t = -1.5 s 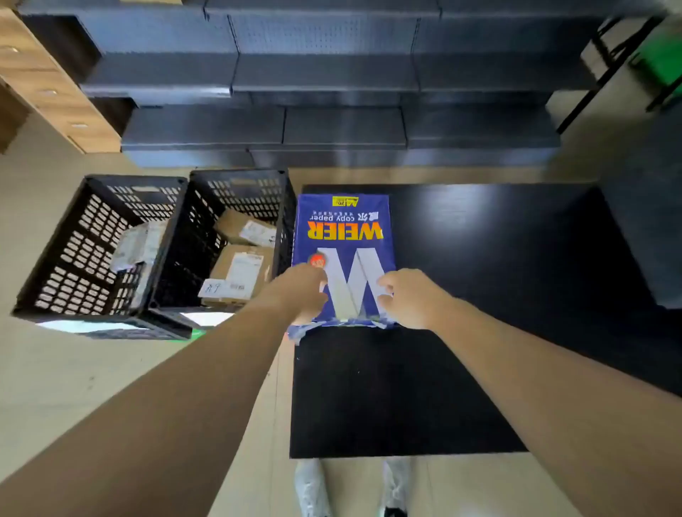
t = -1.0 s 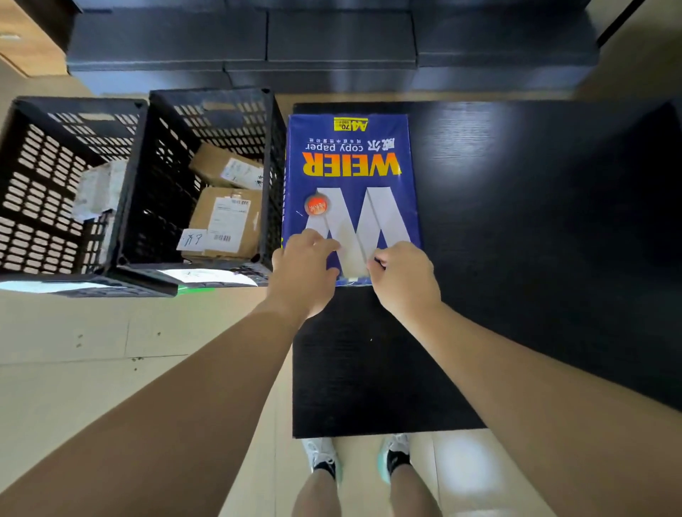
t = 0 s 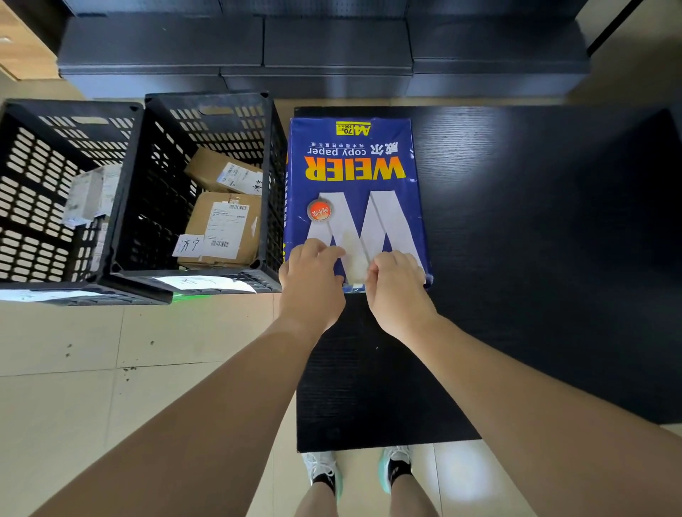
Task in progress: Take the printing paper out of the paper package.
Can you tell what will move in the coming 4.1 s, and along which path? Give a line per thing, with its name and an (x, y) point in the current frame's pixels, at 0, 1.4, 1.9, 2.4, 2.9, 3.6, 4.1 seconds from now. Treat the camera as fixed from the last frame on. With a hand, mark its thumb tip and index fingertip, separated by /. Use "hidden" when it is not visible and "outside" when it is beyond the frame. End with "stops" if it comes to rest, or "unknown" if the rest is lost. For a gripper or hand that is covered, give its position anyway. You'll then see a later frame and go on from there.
left hand: (337, 273)/(340, 248) (346, 295)/(348, 263) (345, 301)/(363, 286) (336, 278)/(373, 274) (359, 286)/(365, 280) (362, 279)/(363, 284) (362, 276)/(362, 277)
right hand: (369, 273)/(372, 266) (363, 307)/(373, 312) (363, 315)/(364, 313) (369, 307)/(368, 300) (375, 291)/(369, 291) (369, 285)/(367, 285) (369, 272)/(370, 283)

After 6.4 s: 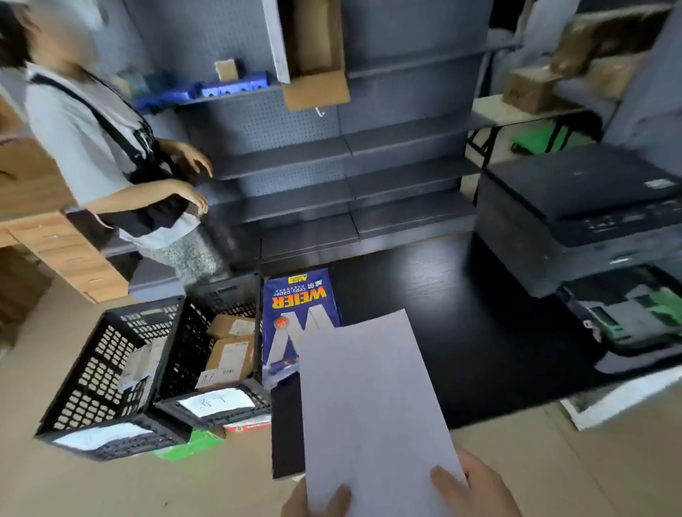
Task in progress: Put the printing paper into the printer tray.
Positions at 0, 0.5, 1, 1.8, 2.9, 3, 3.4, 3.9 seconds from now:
stack of white printing paper: hidden hidden hidden outside (670, 303) (667, 302) (639, 298) (642, 298)

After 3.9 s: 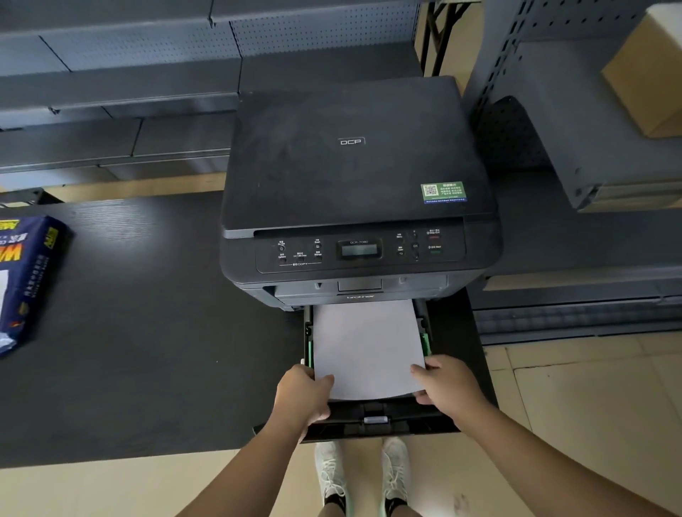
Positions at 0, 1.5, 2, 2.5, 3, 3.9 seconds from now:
black printer paper tray: (369, 378) (369, 378) (369, 378) (369, 378) (371, 373) (359, 308)
left hand: (323, 384)/(314, 389) (308, 386)/(311, 371) (304, 379)/(313, 380) (308, 376)/(313, 375) (315, 455)/(307, 386) (300, 313)/(268, 297)
right hand: (414, 367)/(417, 365) (429, 370)/(435, 377) (428, 370)/(437, 379) (426, 367)/(433, 379) (433, 443)/(442, 365) (418, 309)/(453, 283)

